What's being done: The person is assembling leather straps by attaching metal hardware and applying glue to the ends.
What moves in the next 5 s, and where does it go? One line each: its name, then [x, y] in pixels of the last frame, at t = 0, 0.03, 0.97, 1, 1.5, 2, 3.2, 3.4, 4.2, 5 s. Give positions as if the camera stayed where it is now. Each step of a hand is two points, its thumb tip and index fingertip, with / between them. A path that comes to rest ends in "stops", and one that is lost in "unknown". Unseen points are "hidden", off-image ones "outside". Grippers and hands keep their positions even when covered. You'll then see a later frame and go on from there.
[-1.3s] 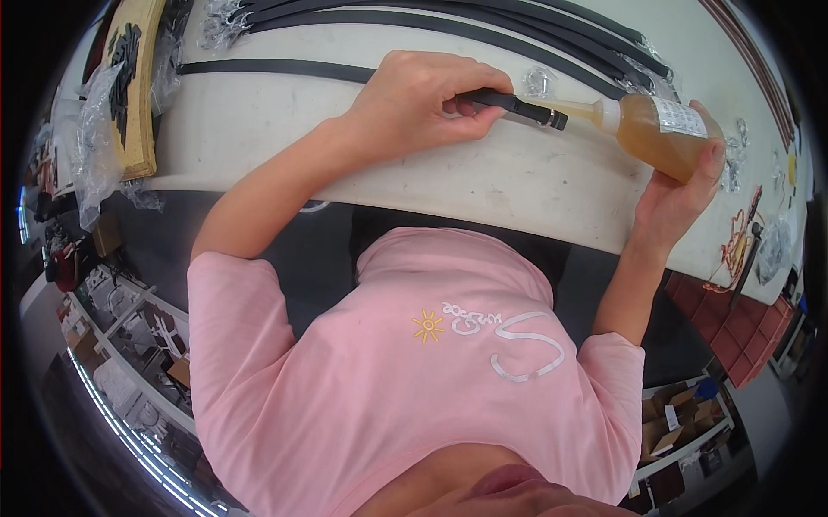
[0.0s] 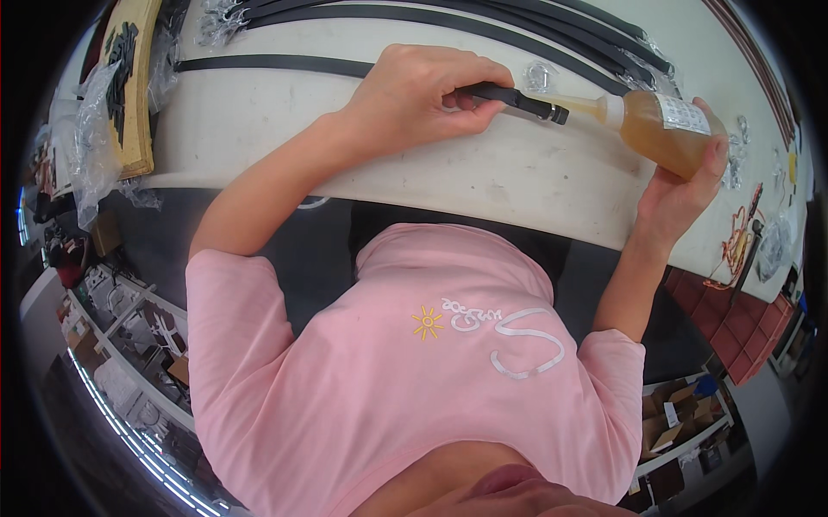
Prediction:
amber glue squeeze bottle: [661, 129] [661, 129] [688, 135] [696, 134] [775, 126] [743, 123] [697, 148] [695, 147] hidden [695, 156]
black leather strap with metal clasp: [362, 70] [362, 70] [365, 70] [364, 70] [355, 63] [361, 39] [378, 54] stops
left hand: [486, 103]/[502, 85] [486, 103]/[502, 85] [489, 104]/[505, 85] [488, 104]/[505, 86] [488, 94]/[501, 74] [505, 77]/[521, 52] [506, 96]/[530, 79] stops
right hand: [722, 140]/[701, 103] [721, 140]/[702, 103] [734, 141]/[713, 107] [740, 144]/[720, 112] [779, 138]/[770, 109] [784, 149]/[763, 112] [753, 166]/[732, 126] [752, 164]/[731, 125] unknown

